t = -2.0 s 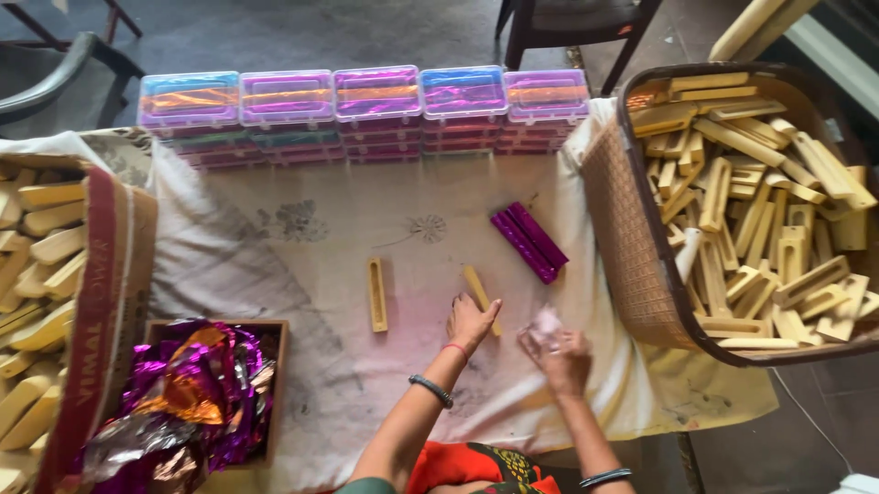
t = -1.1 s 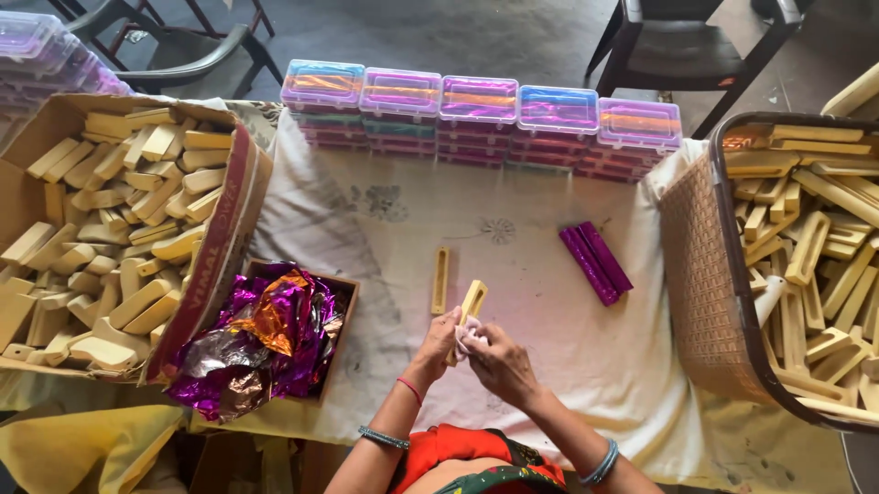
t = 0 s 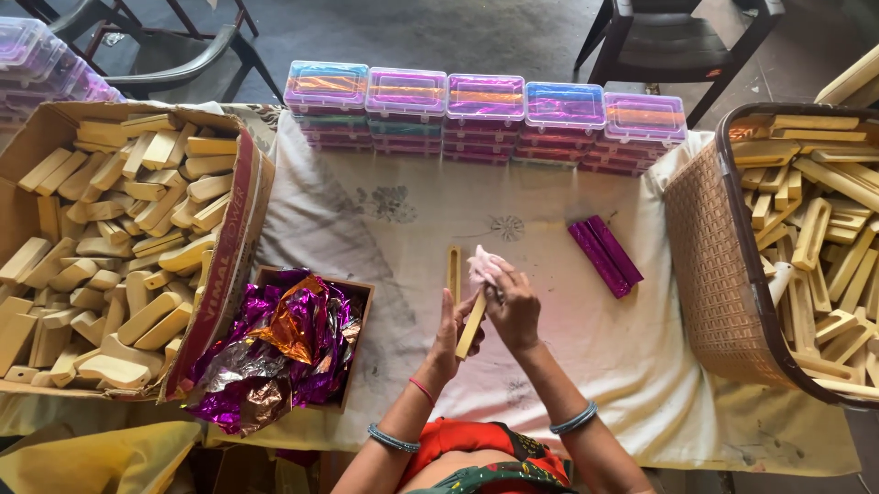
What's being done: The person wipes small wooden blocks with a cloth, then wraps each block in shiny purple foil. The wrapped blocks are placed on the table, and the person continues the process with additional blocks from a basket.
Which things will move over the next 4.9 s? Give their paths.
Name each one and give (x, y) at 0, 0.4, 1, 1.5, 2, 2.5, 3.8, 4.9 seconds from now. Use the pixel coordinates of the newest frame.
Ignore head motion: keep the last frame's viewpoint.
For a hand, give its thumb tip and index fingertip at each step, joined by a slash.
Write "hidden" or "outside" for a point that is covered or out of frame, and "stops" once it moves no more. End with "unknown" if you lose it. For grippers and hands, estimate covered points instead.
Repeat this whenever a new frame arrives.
pale pink cloth: (485, 268) (481, 276) (472, 317) (492, 274) (485, 280) (475, 269) (480, 328) (487, 271)
slotted wooden block: (471, 324) (471, 327) (459, 284) (474, 317) (473, 299) (468, 310) (457, 274) (467, 294)
left hand: (441, 292)/(481, 292) (463, 300)/(480, 313) (453, 282)/(472, 295) (471, 295)/(486, 312) (467, 283)/(480, 292) (457, 282)/(474, 289) (444, 262)/(459, 261) (460, 279)/(478, 290)
right hand: (481, 294)/(483, 274) (482, 295)/(488, 290) (470, 327)/(471, 313) (493, 254)/(490, 257) (480, 291)/(484, 289) (467, 286)/(473, 272) (476, 321)/(472, 312) (480, 280)/(478, 266)

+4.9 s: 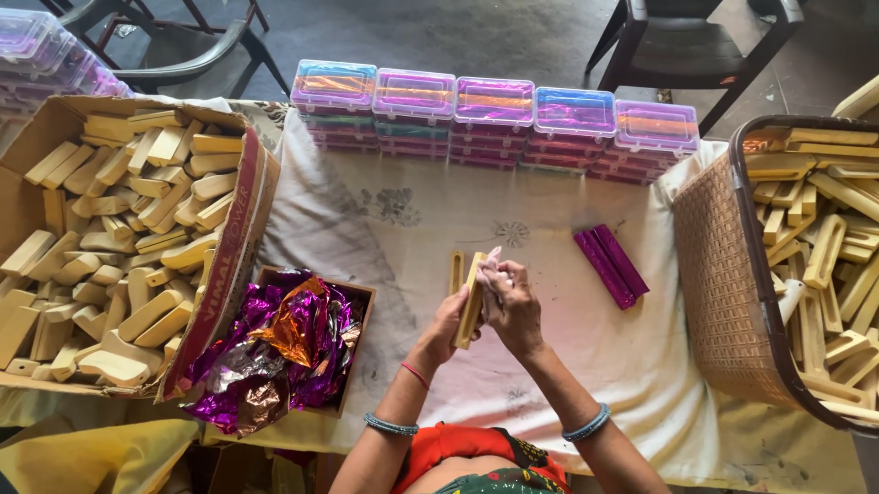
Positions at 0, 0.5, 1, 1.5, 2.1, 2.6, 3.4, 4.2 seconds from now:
pale pink cloth: (492, 279) (488, 284) (477, 320) (467, 306) (509, 284) (474, 319) (483, 323) (487, 290)
slotted wooden block: (471, 301) (472, 299) (473, 279) (474, 287) (484, 317) (456, 283) (460, 319) (467, 348)
left hand: (464, 285)/(482, 297) (468, 288)/(482, 298) (465, 278)/(477, 287) (441, 279)/(475, 269) (486, 304)/(497, 309) (451, 281)/(465, 288) (458, 285)/(463, 277) (466, 294)/(486, 302)
right hand: (485, 288)/(482, 274) (481, 306)/(480, 290) (480, 324)/(476, 301) (469, 319)/(468, 302) (510, 268)/(507, 263) (471, 325)/(472, 312) (481, 317)/(482, 316) (480, 293)/(483, 281)

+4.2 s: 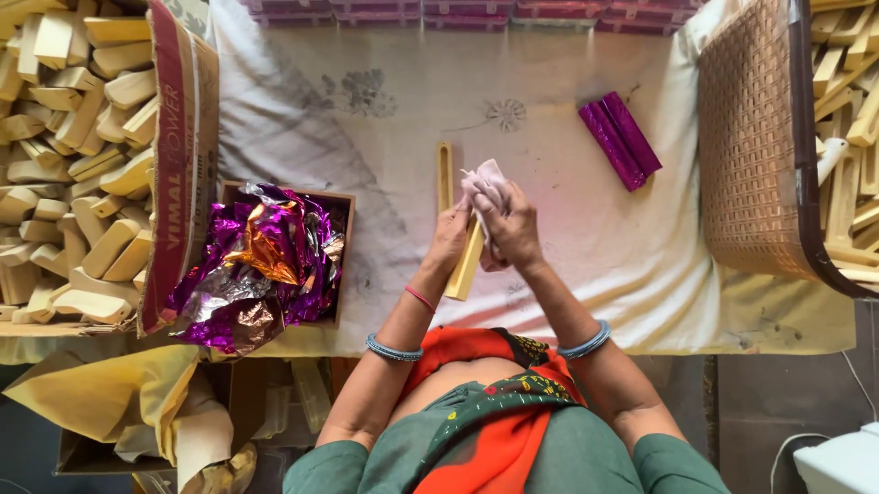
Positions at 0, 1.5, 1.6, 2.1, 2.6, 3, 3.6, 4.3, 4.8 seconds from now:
pale pink cloth: (486, 195) (610, 228) (601, 233) (452, 192) (437, 225) (517, 201) (490, 260) (687, 273) (680, 285)
slotted wooden block: (467, 257) (490, 187) (483, 181) stops
slotted wooden block: (445, 180) (445, 180) (445, 180) (444, 187) (461, 186) (498, 245) (511, 212) (466, 175) (509, 174)
left hand: (463, 196)/(487, 202) (486, 203)/(469, 181) (467, 208)/(445, 181) (445, 212)/(459, 213) (456, 235)/(469, 228) (486, 259)/(501, 238) (478, 216)/(487, 220) (459, 189)/(462, 183) (504, 199)/(496, 188)
right hand: (478, 199)/(481, 184) (616, 217)/(624, 214) (608, 220)/(617, 218) (480, 215)/(478, 202) (462, 232)/(456, 208) (519, 174)/(517, 166) (504, 232)/(507, 215) (683, 252)/(701, 262) (629, 244)/(662, 229)

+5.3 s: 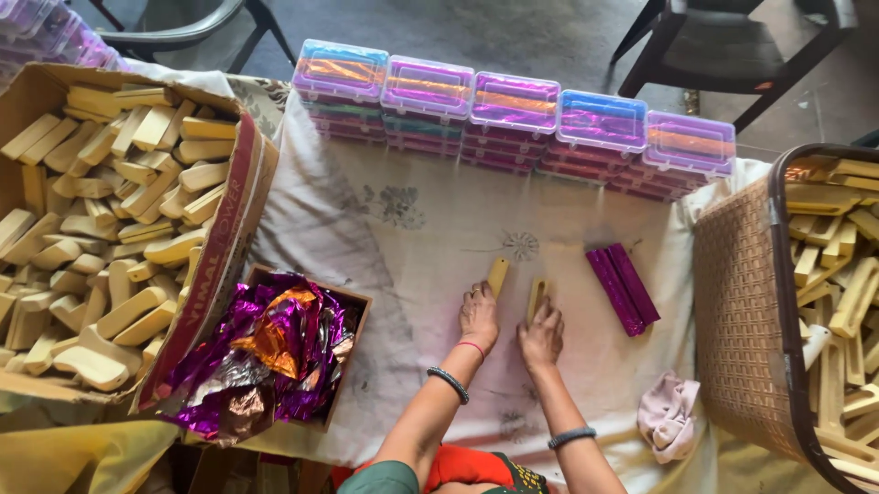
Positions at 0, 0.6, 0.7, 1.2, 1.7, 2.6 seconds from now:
slotted wooden block: (493, 285) (510, 317) (508, 319) (512, 333) (520, 318) (526, 299)
slotted wooden block: (536, 305) (523, 314) (520, 316) (523, 338) (530, 324) (533, 305)
left hand: (494, 308)/(484, 283) (512, 341)/(514, 318) (512, 343)/(514, 320) (504, 333)/(513, 305) (524, 313)/(528, 299) (490, 299)/(490, 286)
right hand: (521, 324)/(548, 297) (525, 324)/(535, 307) (520, 330)/(525, 316) (510, 357)/(521, 340) (509, 326)/(515, 312) (535, 324)/(549, 316)

